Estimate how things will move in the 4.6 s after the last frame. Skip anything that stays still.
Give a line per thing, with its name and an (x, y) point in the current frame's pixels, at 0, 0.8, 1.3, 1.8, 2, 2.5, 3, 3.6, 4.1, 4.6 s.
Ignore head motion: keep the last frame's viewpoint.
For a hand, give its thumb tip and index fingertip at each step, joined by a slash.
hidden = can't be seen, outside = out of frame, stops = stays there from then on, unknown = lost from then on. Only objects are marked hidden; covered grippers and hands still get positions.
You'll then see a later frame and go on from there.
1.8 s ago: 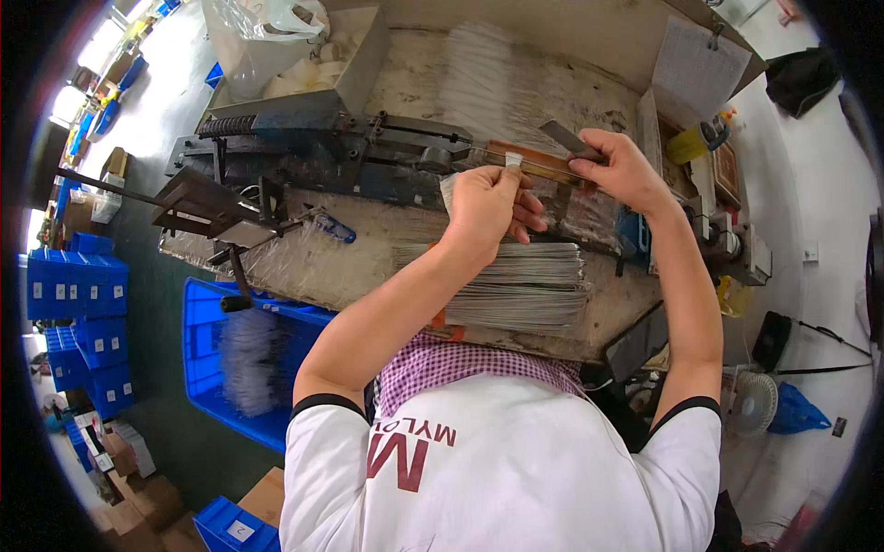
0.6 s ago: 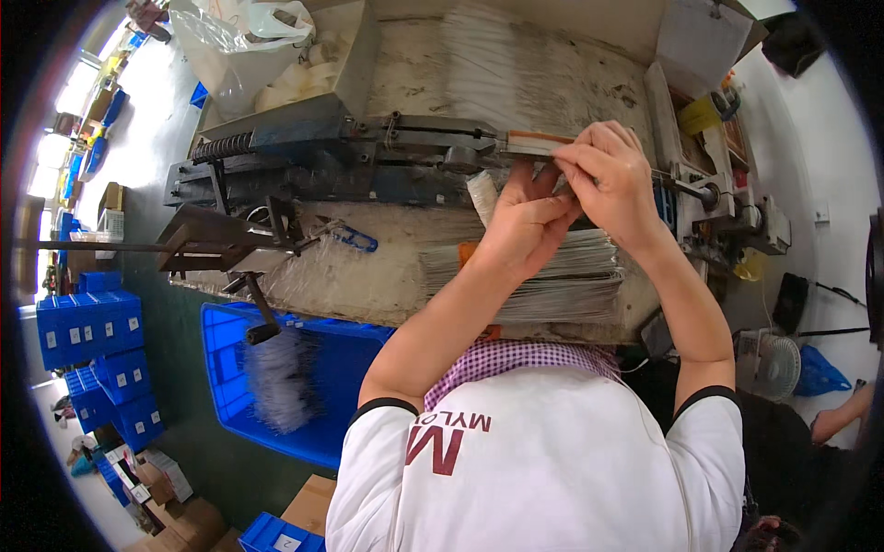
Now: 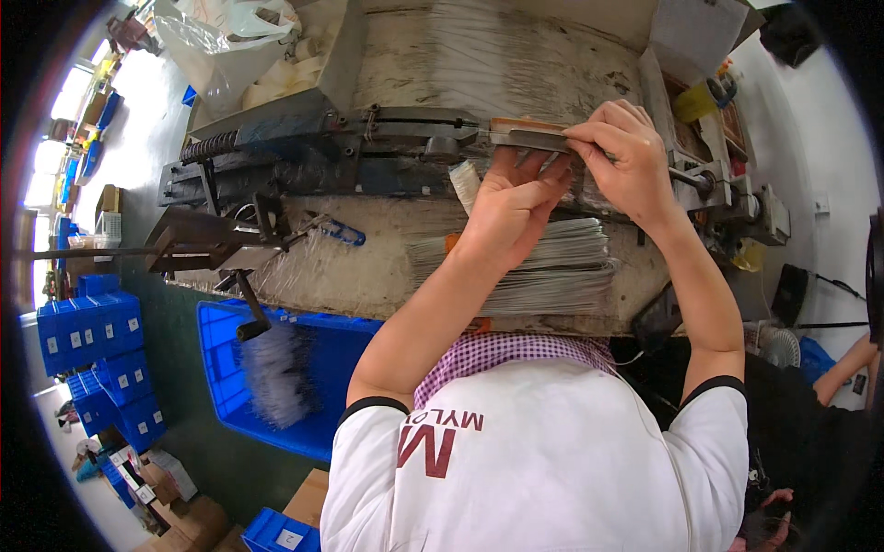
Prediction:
flat metal comb: (533, 139) (526, 138) (535, 140) (520, 140) (552, 116) (538, 139) (609, 148) (583, 138) (653, 214) (616, 241)
orange wooden bristle holder: (533, 128) (529, 127) (529, 127) (530, 126) (535, 129) (533, 125) (539, 129) (535, 132) (546, 169) (545, 176)
white bristle wire brush: (511, 139) (518, 136) (513, 137) (520, 132) (532, 142) (520, 138) (539, 142) (534, 145) (558, 141) (558, 141)
left hand: (555, 184)/(536, 125) (550, 175)/(532, 125) (551, 174)/(531, 129) (552, 180)/(534, 139) (556, 178)/(525, 126) (554, 175)/(532, 127) (552, 174)/(530, 126) (552, 177)/(534, 134) (555, 192)/(515, 170) (389, 281)/(376, 256)
right hand: (582, 140)/(578, 133) (566, 139)/(564, 133) (576, 140)/(575, 136) (567, 151)/(558, 142) (592, 134)/(587, 124) (585, 138)/(580, 130) (629, 184)/(619, 138) (599, 196)/(596, 145) (641, 225)/(644, 193) (626, 258)/(625, 242)

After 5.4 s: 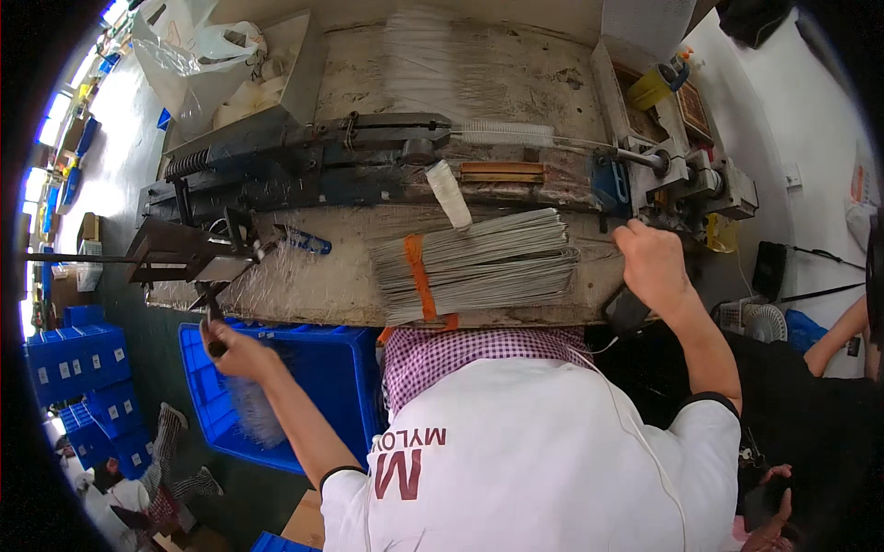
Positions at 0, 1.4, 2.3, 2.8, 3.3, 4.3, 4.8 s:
flat metal comb: (610, 236) (529, 34) (606, 134) (463, 135) (438, 118) (546, 190) (602, 95)
orange wooden bristle holder: (501, 172) (501, 172) (501, 172) (501, 172) (501, 172) (518, 201) (566, 90)
wrapped white bristle bundle: (447, 193) (447, 193) (447, 193) (447, 193) (415, 179) stops
white bristle wire brush: (507, 134) outside hidden hidden hidden hidden hidden
thin folded metal wire: hidden hidden (537, 139) (554, 144) (557, 138) (512, 137) (512, 137)
small white bristle tuft: hidden hidden hidden hidden hidden (277, 245) (540, 138)
left hand: (209, 324)/(200, 324) (343, 239)/(398, 229) (437, 120)/(463, 125) (427, 194)/(463, 192) (445, 181)/(427, 177) (294, 248)/(314, 251) (538, 138)/(552, 162)
right hand: (631, 254)/(626, 248) (532, 46)/(545, 49) (607, 138)/(603, 123) (459, 139)/(452, 127) (453, 134)/(450, 126) (560, 191)/(558, 185) (591, 111)/(585, 106)

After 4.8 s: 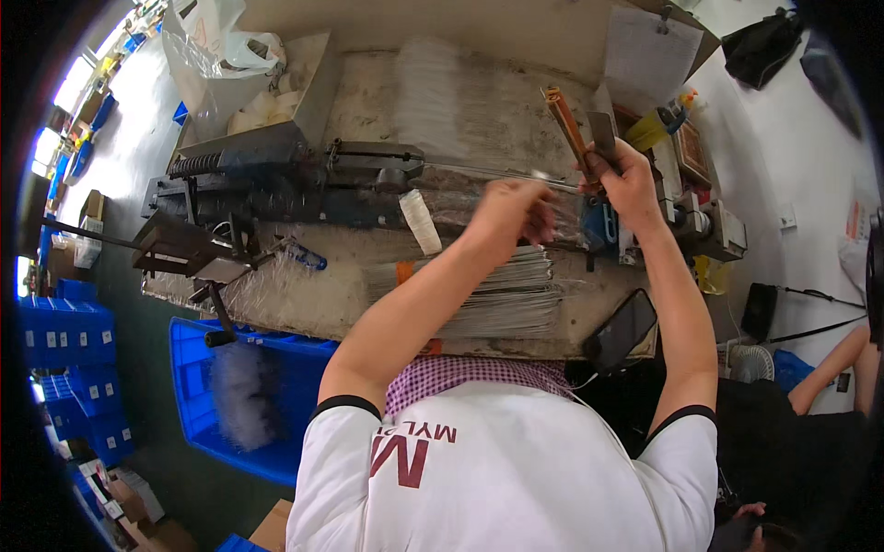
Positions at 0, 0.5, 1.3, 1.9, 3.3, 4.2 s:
flat metal comb: (602, 138) (542, 143) (581, 165) (493, 160) (479, 171) (499, 156)
orange wooden bristle holder: (569, 131) (511, 171) (499, 169) (489, 166) stops
small white bristle tuft: (539, 177) (473, 169) (477, 173) (476, 173) (468, 169) (484, 175)
left hand: (537, 177)/(548, 200) (475, 167)/(492, 190) (500, 213)/(499, 175) (506, 213)/(498, 164) (502, 204)/(494, 165) (503, 206)/(487, 166)
right hand: (590, 153)/(585, 148) (542, 168)/(541, 167) (602, 183)/(598, 174) (523, 174)/(517, 162) (517, 171)/(515, 164) (529, 169)/(525, 159)

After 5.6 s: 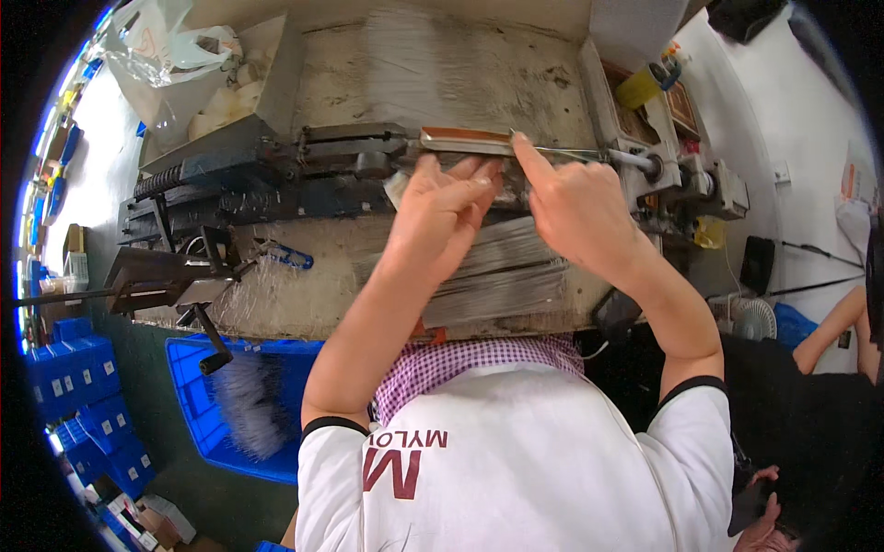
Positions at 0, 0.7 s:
flat metal comb: (514, 135) (595, 227)
orange wooden bristle holder: (467, 138) (502, 179)
small white bristle tuft: (466, 146) (482, 137)
left hand: (481, 175)/(470, 142) (488, 261)/(487, 222)
right hand: (541, 192)/(529, 138) (598, 251)/(593, 231)

